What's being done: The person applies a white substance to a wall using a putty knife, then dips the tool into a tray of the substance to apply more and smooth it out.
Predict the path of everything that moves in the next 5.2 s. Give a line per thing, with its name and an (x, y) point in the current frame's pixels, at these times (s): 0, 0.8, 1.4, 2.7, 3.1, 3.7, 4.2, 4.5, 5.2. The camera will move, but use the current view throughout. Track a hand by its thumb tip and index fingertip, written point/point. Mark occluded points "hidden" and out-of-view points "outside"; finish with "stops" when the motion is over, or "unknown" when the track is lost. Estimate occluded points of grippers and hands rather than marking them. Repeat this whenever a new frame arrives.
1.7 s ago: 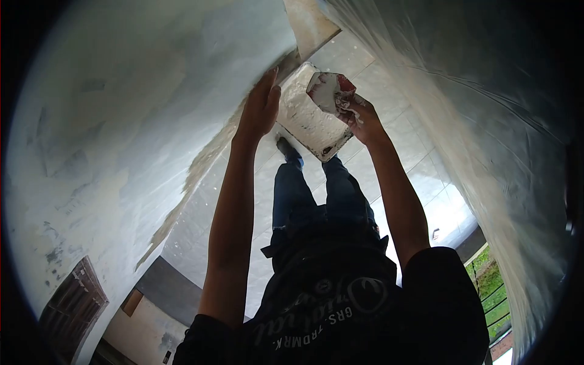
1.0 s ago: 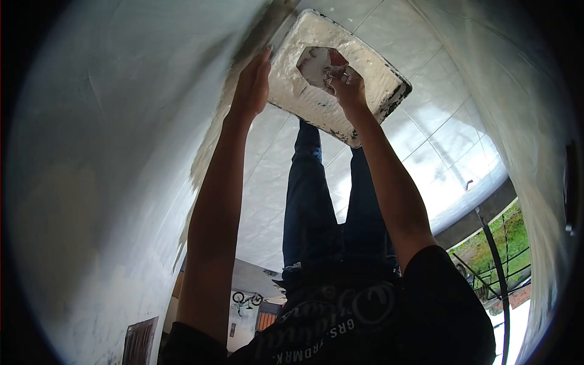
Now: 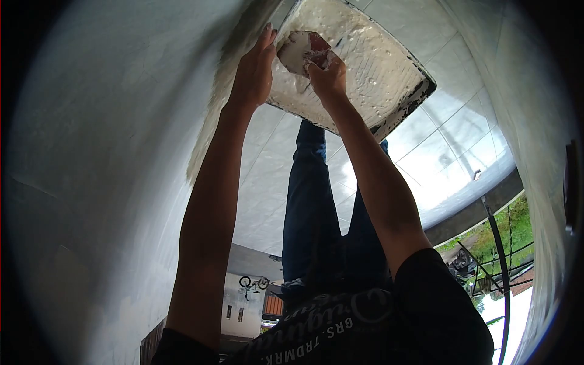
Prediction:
red putty knife: (302, 53) (303, 61) (296, 65) (443, 174) hidden hidden hidden hidden hidden
left hand: (267, 45)/(267, 25) (265, 49)/(267, 27) (260, 54)/(266, 31) unknown
right hand: (308, 63)/(309, 52) (308, 70)/(308, 61) (300, 75)/(302, 69) (459, 232)/(480, 139) unknown

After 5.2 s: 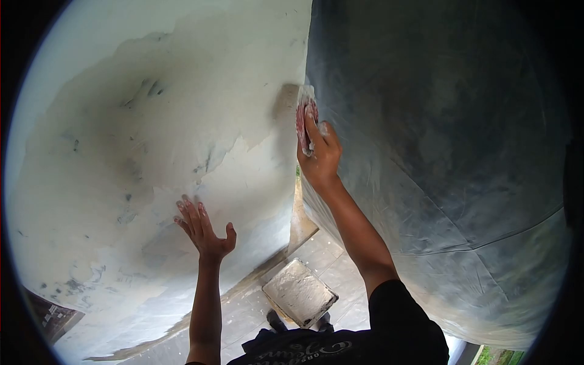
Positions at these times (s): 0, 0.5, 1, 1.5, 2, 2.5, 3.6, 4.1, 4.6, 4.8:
red putty knife: (306, 113) (283, 157) (277, 130) (286, 108) (288, 105) (295, 107) (295, 111) (285, 119) (297, 133) (286, 106)
left hand: (227, 221)/(198, 202) (227, 219)/(205, 198) (243, 205)/(248, 183) (244, 203)/(249, 181) (253, 190)/(261, 166) (253, 187)/(260, 161) (258, 191)/(257, 162) (259, 193)/(252, 165) stops
right hand: (303, 140)/(307, 112) (288, 180)/(278, 153) (279, 153)/(271, 125) (287, 136)/(282, 106) (292, 132)/(287, 98) (294, 135)/(293, 101) (292, 136)/(296, 101) (282, 141)/(289, 107) (295, 154)/(300, 121) (289, 133)/(288, 99)

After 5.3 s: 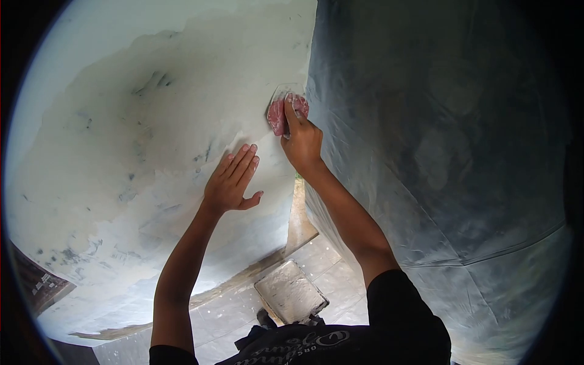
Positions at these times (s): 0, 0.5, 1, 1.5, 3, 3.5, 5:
red putty knife: (287, 109) (296, 109) (298, 126) (286, 159) (289, 118) (295, 92) (291, 159)
right hand: (288, 133)/(288, 100) (293, 134)/(297, 98) (299, 147)/(300, 117) (285, 175)/(287, 146) (291, 141)/(291, 109) (296, 116)/(299, 83) (291, 170)/(292, 149)

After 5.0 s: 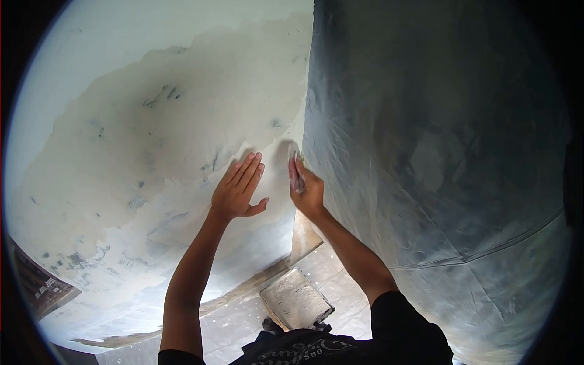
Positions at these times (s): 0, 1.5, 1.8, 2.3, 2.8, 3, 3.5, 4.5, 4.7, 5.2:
red putty knife: (294, 168) (326, 126) (326, 125) (293, 87) (277, 115) (263, 145) (306, 154) (316, 127) (308, 108) (317, 112)
left hand: (265, 194)/(260, 165) (264, 195)/(259, 164) (263, 196)/(259, 164) (259, 199)/(268, 175) (259, 201)/(267, 178) (259, 204)/(267, 183) unknown
right hand: (294, 178)/(295, 158) (331, 140)/(327, 136) (318, 139)/(322, 129) (282, 101)/(297, 87) (261, 135)/(286, 109) (251, 164)/(272, 134) (316, 161)/(310, 152) (307, 137)/(322, 124) (300, 117)/(314, 104) (320, 123)/(324, 110)

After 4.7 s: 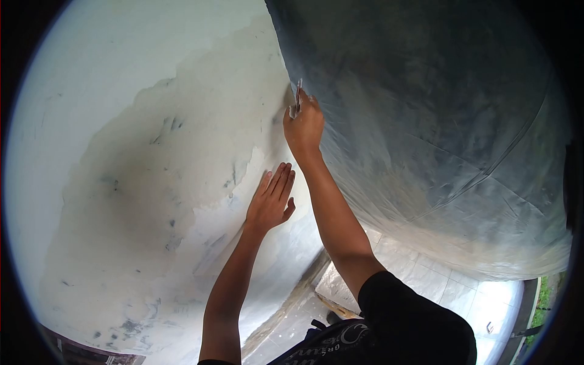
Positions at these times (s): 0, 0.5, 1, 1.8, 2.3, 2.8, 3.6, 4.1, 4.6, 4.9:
red putty knife: (297, 97) (306, 97) (300, 96) (299, 100) (316, 121) (344, 146) (375, 212) (359, 257) (342, 278) (343, 282)
left hand: (289, 198)/(290, 172) (289, 199)/(290, 173) (288, 199)/(291, 172) (290, 198)/(291, 172) (290, 198)/(290, 172) (294, 199)/(288, 170) (344, 239)/(327, 216) (331, 270)/(322, 256) (321, 281)/(318, 273) (321, 284)/(317, 277)
right hand: (293, 107)/(300, 91) (313, 106)/(311, 93) (309, 108)/(304, 93) (303, 111)/(300, 100) (325, 138)/(323, 130) (357, 157)/(354, 149) (388, 215)/(381, 207) (368, 262)/(364, 255) (347, 283)/(347, 278) (347, 287)/(347, 283)

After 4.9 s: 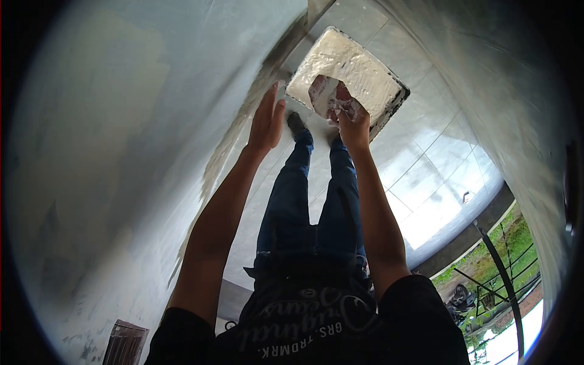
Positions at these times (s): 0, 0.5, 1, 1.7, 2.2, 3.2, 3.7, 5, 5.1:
red putty knife: (330, 97) (297, 101) (298, 99) (335, 108) (330, 112) (326, 96) (303, 98) (326, 116) (332, 111)
left hand: (283, 102)/(275, 83) (276, 86)/(283, 85) stops
right hand: (337, 109)/(338, 100) (303, 111)/(302, 105) (305, 109)/(304, 105) (346, 108)/(342, 105) (341, 111)/(336, 110) (329, 104)/(330, 96) (304, 111)/(302, 106) (331, 127)/(333, 119) (338, 121)/(338, 116)

